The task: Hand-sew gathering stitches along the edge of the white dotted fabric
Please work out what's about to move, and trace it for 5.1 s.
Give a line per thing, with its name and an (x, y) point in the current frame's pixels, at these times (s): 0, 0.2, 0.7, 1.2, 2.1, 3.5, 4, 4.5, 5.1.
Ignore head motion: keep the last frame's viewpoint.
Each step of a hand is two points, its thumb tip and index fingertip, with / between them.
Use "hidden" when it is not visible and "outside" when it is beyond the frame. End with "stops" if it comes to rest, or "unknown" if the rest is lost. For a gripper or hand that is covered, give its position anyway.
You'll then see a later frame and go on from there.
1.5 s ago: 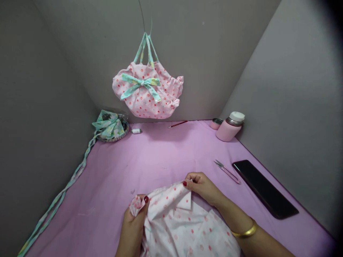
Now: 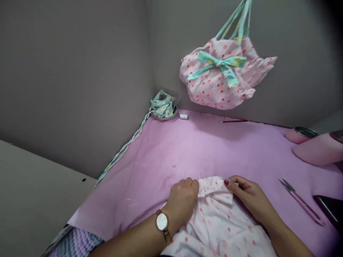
white fabric with pink dots: (217, 221) (213, 218) (215, 207) (218, 209) (240, 237) (246, 239) (247, 241) (231, 232) (215, 209)
sewing needle with white thread: hidden hidden hidden hidden (227, 208) (274, 234) (257, 201) (283, 230) (224, 161)
left hand: (188, 195)/(197, 193) (189, 188)/(195, 190) (195, 175)/(197, 178) (198, 176)/(189, 183) (208, 211)/(213, 208) (211, 221)/(216, 212) (218, 235)/(219, 217) (203, 190)/(202, 193) (197, 178)/(191, 184)
right hand: (226, 182)/(227, 189) (229, 180)/(230, 188) (232, 180)/(237, 190) (232, 183)/(236, 192) (231, 216)/(229, 210) (277, 230)/(268, 231) (263, 204)/(258, 209) (288, 240)/(275, 237) (224, 164)/(221, 164)

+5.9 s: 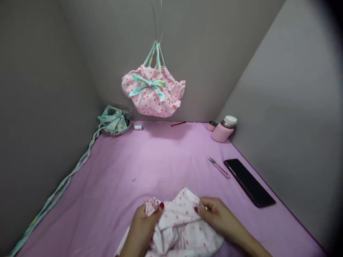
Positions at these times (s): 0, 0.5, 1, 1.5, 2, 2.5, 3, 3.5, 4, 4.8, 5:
white fabric with pink dots: (180, 226) (174, 227) (171, 227) (171, 227) (171, 226) (171, 225) (172, 225) (172, 226) (173, 224) stops
sewing needle with white thread: (197, 206) (168, 192) (163, 203) (163, 202) (163, 200) (162, 202) (163, 202) stops
left hand: (164, 204)/(158, 213) (161, 203)/(156, 211) (159, 203)/(156, 211) (159, 202)/(156, 210) (158, 201)/(156, 208) (159, 201)/(157, 209) (159, 203)/(157, 213) (158, 203)/(157, 212) (161, 201)/(160, 208) (164, 198)/(164, 203) (164, 198)/(165, 204)
right hand: (196, 204)/(205, 211) (166, 194)/(168, 203) (167, 203)/(160, 206) (172, 206)/(161, 202) (173, 205)/(161, 201) (173, 206)/(160, 202) (172, 205)/(161, 208) (171, 205)/(161, 206) (171, 204)/(162, 204) stops

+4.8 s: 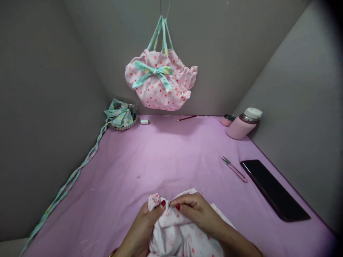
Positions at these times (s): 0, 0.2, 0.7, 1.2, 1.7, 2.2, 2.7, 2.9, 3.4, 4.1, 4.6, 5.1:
sewing needle with white thread: (169, 203) (169, 204) (170, 203) (170, 205) (169, 210) (170, 205) stops
left hand: (168, 201)/(168, 205) (168, 201)/(169, 207) (170, 202)/(167, 208) (164, 207)/(165, 210) (163, 225)/(168, 220) (166, 205)/(165, 206) (165, 204)/(163, 210) (165, 203)/(162, 210) (162, 206)/(162, 210) (164, 204)/(163, 210) stops
right hand: (175, 205)/(168, 205) (175, 206)/(168, 206) (174, 208)/(166, 202) (176, 208)/(166, 208) (177, 212)/(167, 213) (174, 208)/(166, 208) (175, 208)/(164, 206) (175, 209)/(164, 205) (176, 210)/(163, 206) (175, 208)/(168, 212) (175, 208)/(164, 208) (174, 209)/(165, 207)

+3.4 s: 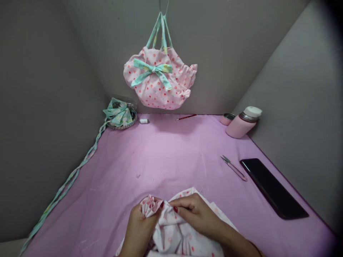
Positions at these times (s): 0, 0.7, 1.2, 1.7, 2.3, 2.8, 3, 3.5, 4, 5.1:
left hand: (161, 205)/(162, 209) (164, 204)/(163, 210) (165, 202)/(161, 207) (166, 202)/(164, 209) (166, 203)/(164, 209) (163, 207)/(163, 211) (163, 205)/(163, 211) (160, 213)/(167, 214) (160, 215)/(168, 218) (165, 201)/(162, 207)
right hand: (175, 209)/(162, 206) (175, 207)/(167, 211) (174, 207)/(164, 207) (174, 208)/(164, 207) (174, 207)/(165, 209) (174, 207)/(165, 208) (174, 207)/(165, 208) (175, 208)/(165, 208) (173, 206)/(169, 211) (173, 206)/(166, 209)

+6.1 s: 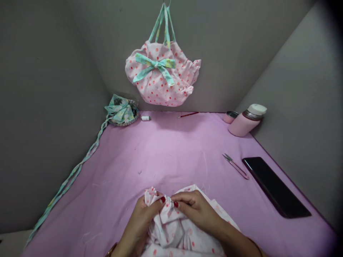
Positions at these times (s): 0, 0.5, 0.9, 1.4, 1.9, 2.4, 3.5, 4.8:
left hand: (166, 198)/(165, 202) (163, 201)/(163, 207) (163, 204)/(166, 206) (161, 209)/(169, 211) (163, 212)/(172, 208) (164, 202)/(164, 206) (166, 196)/(165, 200) (162, 201)/(162, 207)

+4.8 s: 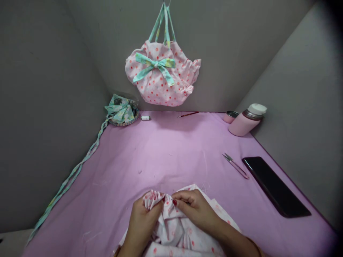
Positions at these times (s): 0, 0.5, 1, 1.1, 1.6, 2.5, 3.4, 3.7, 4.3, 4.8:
left hand: (162, 200)/(162, 206) (163, 205)/(167, 207) (161, 208)/(170, 207) (163, 208)/(170, 206) (164, 194)/(160, 203) (166, 196)/(167, 202) (166, 194)/(167, 201) (166, 194)/(166, 200) (168, 194)/(165, 201) (170, 196)/(167, 201)

